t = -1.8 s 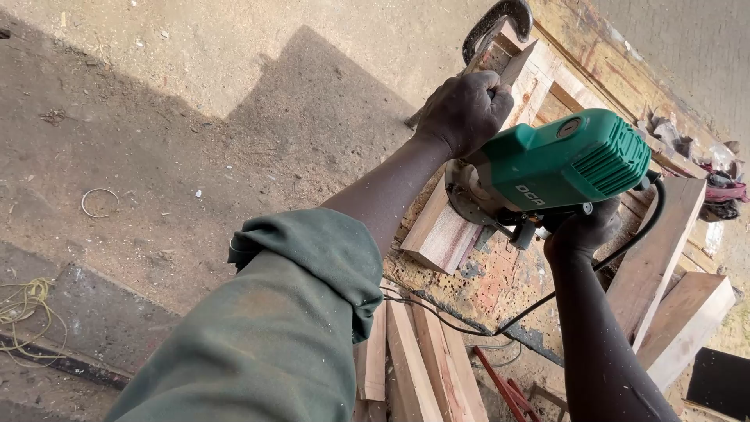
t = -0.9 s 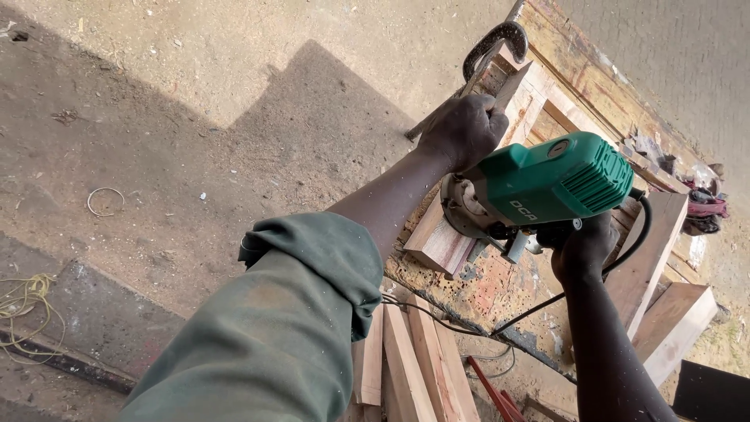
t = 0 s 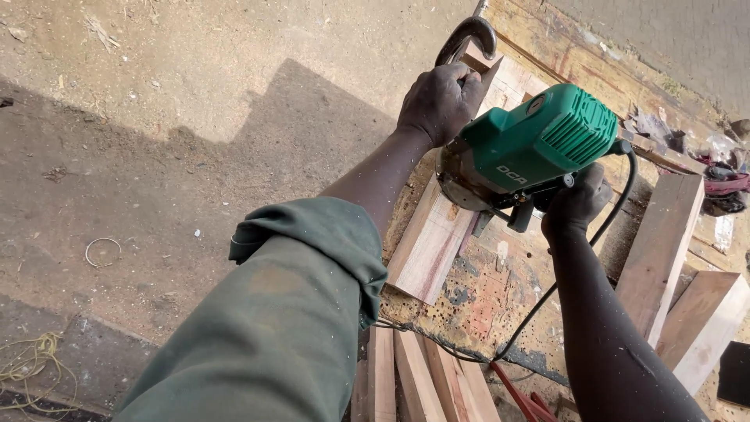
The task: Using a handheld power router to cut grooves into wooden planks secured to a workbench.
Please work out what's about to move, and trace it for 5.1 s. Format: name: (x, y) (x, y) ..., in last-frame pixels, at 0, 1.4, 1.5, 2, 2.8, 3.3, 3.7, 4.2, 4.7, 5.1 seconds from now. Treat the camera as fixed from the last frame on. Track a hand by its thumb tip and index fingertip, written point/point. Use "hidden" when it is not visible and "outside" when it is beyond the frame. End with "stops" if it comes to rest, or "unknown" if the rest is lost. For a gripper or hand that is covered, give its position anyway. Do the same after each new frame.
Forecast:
green power router: (527, 150) (512, 174) (515, 162) (509, 172) (492, 194) (516, 141) (521, 133) (544, 87) (556, 65) (558, 66)
left hand: (473, 74)/(456, 97) (454, 101)/(439, 120) (458, 89)/(440, 111) (450, 103)/(435, 121) (446, 119)/(435, 140) (482, 53)/(471, 76) (503, 40)/(488, 66) (509, 6)/(499, 30) outside/(505, 14) outside/(497, 13)
right hand: (595, 167)/(587, 178) (577, 192)/(563, 208) (578, 181)/(568, 199) (569, 186)/(568, 207) (561, 220)/(545, 223) (563, 170)/(558, 176) (561, 178)/(561, 172) (596, 117)/(597, 126) (612, 85)/(604, 101) (611, 85)/(604, 91)

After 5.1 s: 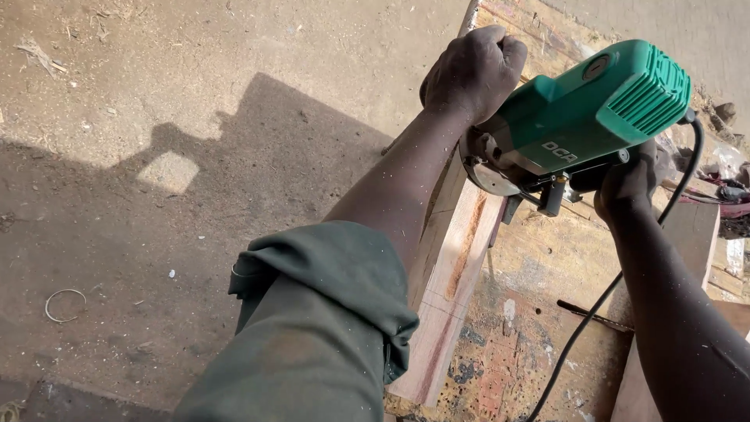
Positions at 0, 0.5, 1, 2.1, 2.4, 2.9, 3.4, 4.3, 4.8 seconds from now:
green power router: (574, 123) (565, 129) (567, 123) (569, 114) (561, 149) (525, 253) (499, 322) (536, 191) (547, 142)
left hand: (511, 39)/(499, 68) (503, 42)/(501, 80) (491, 48)/(487, 80) (502, 35)/(485, 65) (493, 67)/(489, 90) (456, 184)/(444, 204) (419, 244)/(413, 274) (478, 109)/(466, 137) (500, 56)/(486, 83)
right hand: (634, 135)/(626, 142) (633, 142)/(615, 128) (631, 140)/(632, 137) (637, 136)/(643, 138) (614, 168)/(607, 168) (593, 265)/(575, 272) (590, 325)/(569, 340) (593, 207)/(590, 234) (598, 166)/(586, 185)

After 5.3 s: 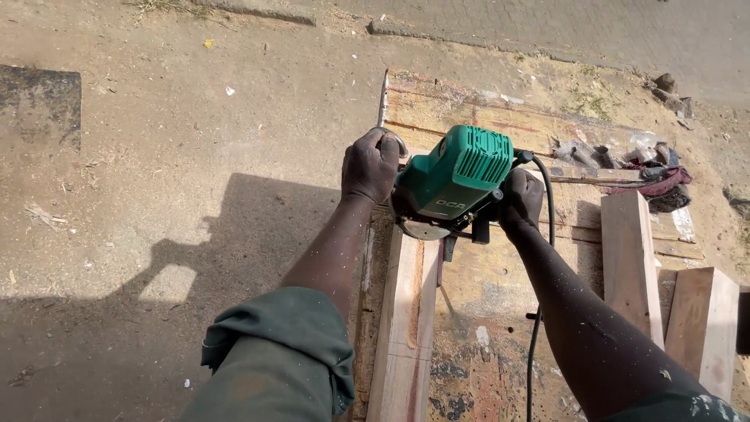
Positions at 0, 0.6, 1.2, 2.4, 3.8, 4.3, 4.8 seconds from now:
green power router: (454, 179) (450, 242) (442, 363) (447, 261) (445, 193) (435, 307) (436, 367)
left hand: (391, 135)/(396, 150) (376, 203)/(381, 212) (357, 318)/(360, 328) (369, 220)/(372, 236) (379, 158)/(380, 175) (357, 270)/(357, 284) (350, 326)/(353, 343)
right hand: (511, 173)/(503, 186) (513, 240)/(498, 249) (511, 369)/(498, 379) (505, 255)/(501, 275) (500, 187)/(490, 195) (500, 300)/(491, 308) (514, 356)/(504, 369)

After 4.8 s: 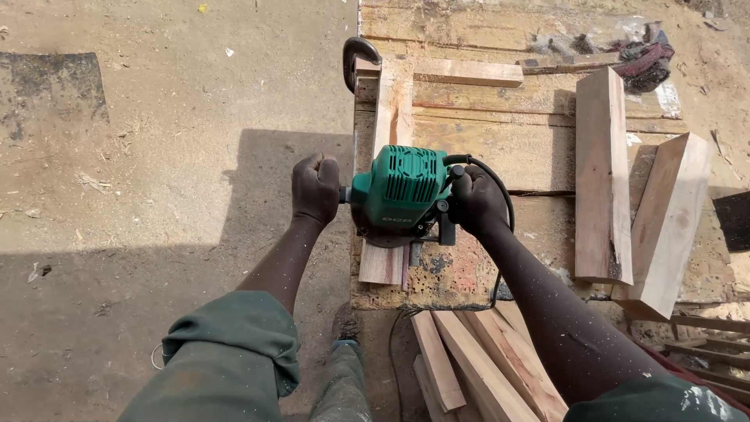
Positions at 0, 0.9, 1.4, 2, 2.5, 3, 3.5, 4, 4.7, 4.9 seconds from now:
green power router: (401, 192) (411, 59) (410, 56) (404, 131) (394, 193) (405, 137) (413, 67) (410, 51) (421, 91) (428, 111)
left hand: (330, 165)/(335, 181) (348, 33)/(353, 49) (349, 30)/(352, 49) (340, 103)/(343, 116) (327, 164)/(332, 177) (341, 111)/(346, 127) (351, 35)/(357, 50) (352, 5)/(356, 24) (355, 41)/(360, 57) (336, 131)/(339, 139)
right hand: (461, 175)/(456, 191) (450, 48)/(444, 63) (456, 51)/(450, 65) (464, 136)/(461, 147) (446, 170)/(455, 183) (453, 116)/(450, 135) (455, 51)/(453, 62) (459, 49)/(458, 64) (473, 94)/(472, 109) (483, 119)/(489, 137)

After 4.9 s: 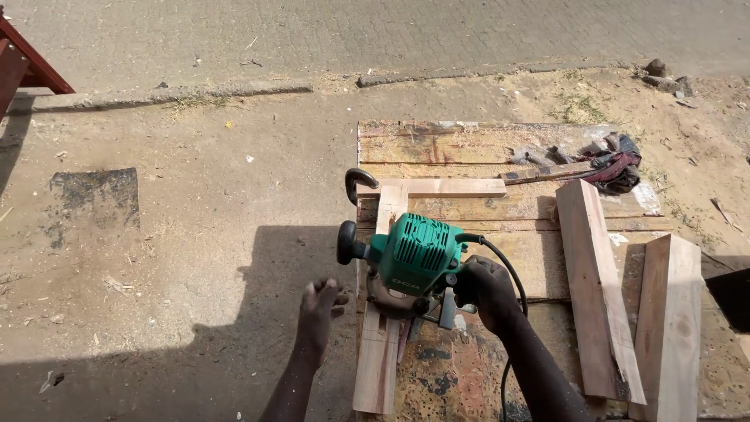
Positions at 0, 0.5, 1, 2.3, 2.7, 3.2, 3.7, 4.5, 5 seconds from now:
green power router: (411, 260) (490, 326) (531, 324) (422, 223) (417, 227) (414, 234) (418, 239) (418, 225) (417, 220)
wooden plank with routed groove: (380, 326) (388, 288) (396, 288) (405, 300) stops
left hand: (332, 281)/(336, 283) (400, 364)/(362, 356) (429, 378)/(382, 355) (361, 202)/(367, 210) (361, 199)/(360, 208) (358, 205)/(355, 224) (361, 215)/(376, 224) (362, 198)/(370, 210) (365, 195)/(372, 204)
right hand: (460, 267)/(467, 283) (551, 340)/(538, 311) (590, 346)/(590, 350) (467, 208)/(465, 218) (454, 213)/(451, 226) (448, 225)/(446, 232) (461, 232)/(460, 245) (457, 216)/(458, 226) (459, 210)/(458, 220)

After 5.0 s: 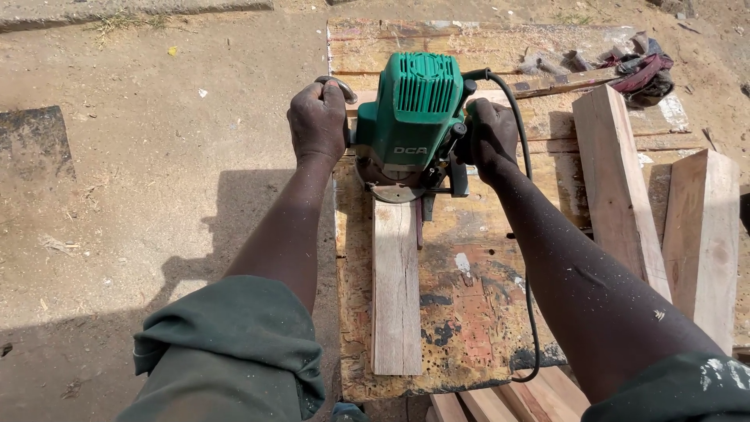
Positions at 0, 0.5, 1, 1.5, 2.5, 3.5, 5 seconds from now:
green power router: (410, 123) (410, 115) (410, 107) (410, 98) (402, 144) (410, 174) (417, 173)
left hand: (334, 82)/(345, 101) (333, 77)/(345, 95) (329, 68)/(328, 98) (329, 61)/(334, 89) (316, 109)/(325, 131) (324, 137)/(324, 164) (328, 138)/(337, 155)
right hand: (469, 107)/(465, 123) (464, 101)/(461, 115) (469, 90)/(476, 109) (465, 84)/(466, 103) (462, 127)/(458, 150) (474, 157)/(473, 180) (480, 158)/(475, 176)

